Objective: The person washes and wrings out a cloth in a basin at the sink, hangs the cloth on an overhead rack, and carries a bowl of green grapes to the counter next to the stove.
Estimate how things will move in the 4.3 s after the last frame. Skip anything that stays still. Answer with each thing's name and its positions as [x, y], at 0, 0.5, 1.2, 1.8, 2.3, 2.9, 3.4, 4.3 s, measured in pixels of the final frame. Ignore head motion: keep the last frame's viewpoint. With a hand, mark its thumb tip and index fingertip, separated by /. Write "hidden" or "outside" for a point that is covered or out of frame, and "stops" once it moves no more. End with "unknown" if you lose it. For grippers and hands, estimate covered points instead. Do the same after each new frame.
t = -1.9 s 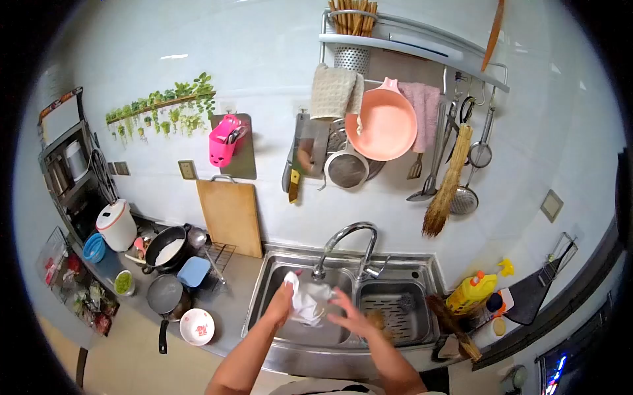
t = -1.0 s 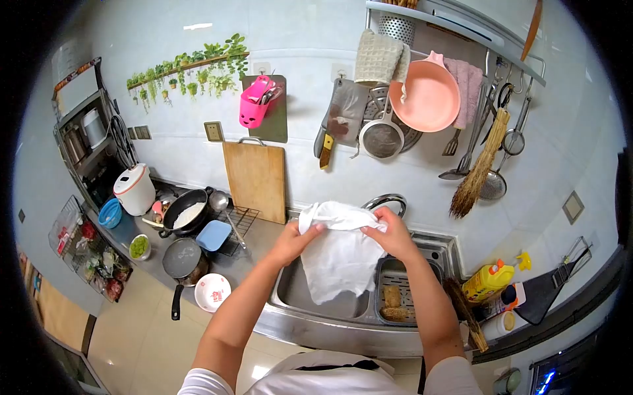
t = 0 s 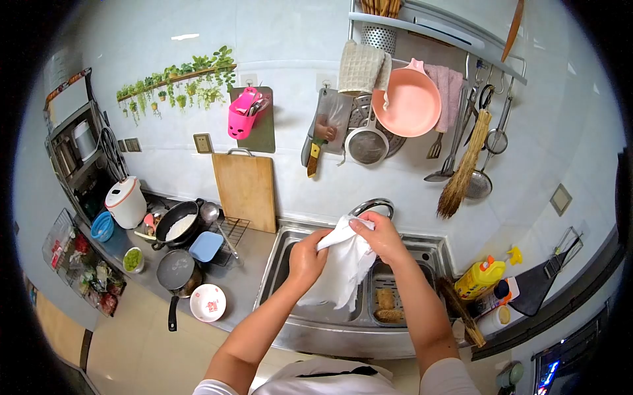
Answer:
white cloth: [342, 261] [337, 252] [327, 248] [352, 223] [409, 130] [439, 126] [439, 131] [434, 131]
left hand: [325, 242]/[329, 228] [334, 239]/[333, 232] [317, 196]/[326, 200] [362, 196]/[349, 169] [414, 164]/[401, 142] [448, 148]/[430, 110] [455, 170]/[452, 138] [418, 154]/[406, 122]
right hand: [351, 222]/[353, 224] [359, 228]/[353, 216] [332, 280]/[339, 266] [375, 171]/[375, 160] [451, 59]/[447, 54] [445, 61]/[446, 46] [429, 60]/[437, 67] [444, 86]/[442, 61]

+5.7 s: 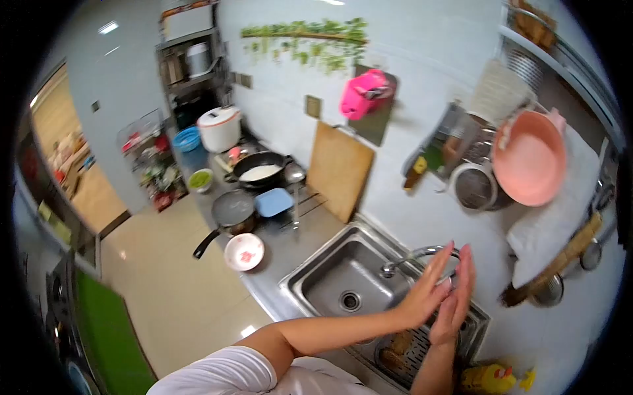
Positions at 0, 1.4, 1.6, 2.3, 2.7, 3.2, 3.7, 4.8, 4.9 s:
white bowl of green grapes: [201, 181] [201, 181] [201, 181] [201, 181] [200, 180] [196, 190] [158, 247] hidden hidden
left hand: [448, 278]/[446, 245] [141, 280]/[143, 278] [134, 253]/[136, 251] [164, 190]/[169, 186] [159, 184]/[164, 184] [166, 185]/[172, 184] [154, 228]/[169, 232] unknown
right hand: [455, 290]/[467, 252] [167, 240]/[171, 230] [158, 215]/[166, 208] [198, 191]/[211, 194] [197, 186]/[207, 184] [192, 196]/[202, 196] [149, 256]/[161, 265] unknown

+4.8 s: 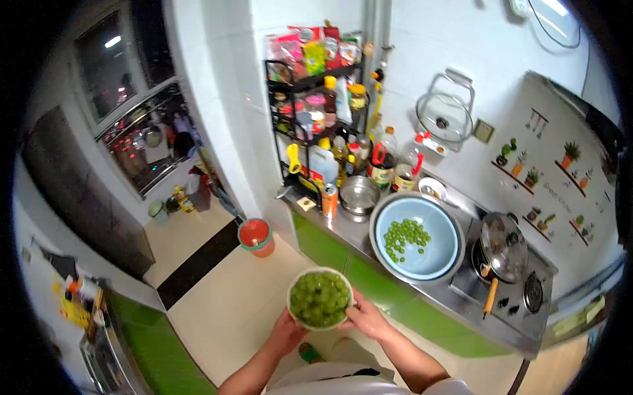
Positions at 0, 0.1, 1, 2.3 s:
white bowl of green grapes: [319, 298] [326, 278] [347, 231] [359, 227]
left hand: [303, 317]/[303, 297] [308, 296]/[311, 278] [332, 233]/[340, 229] [343, 227]/[350, 235]
right hand: [344, 308]/[341, 282] [349, 289]/[350, 265] [410, 264]/[407, 261] [374, 243]/[380, 234]

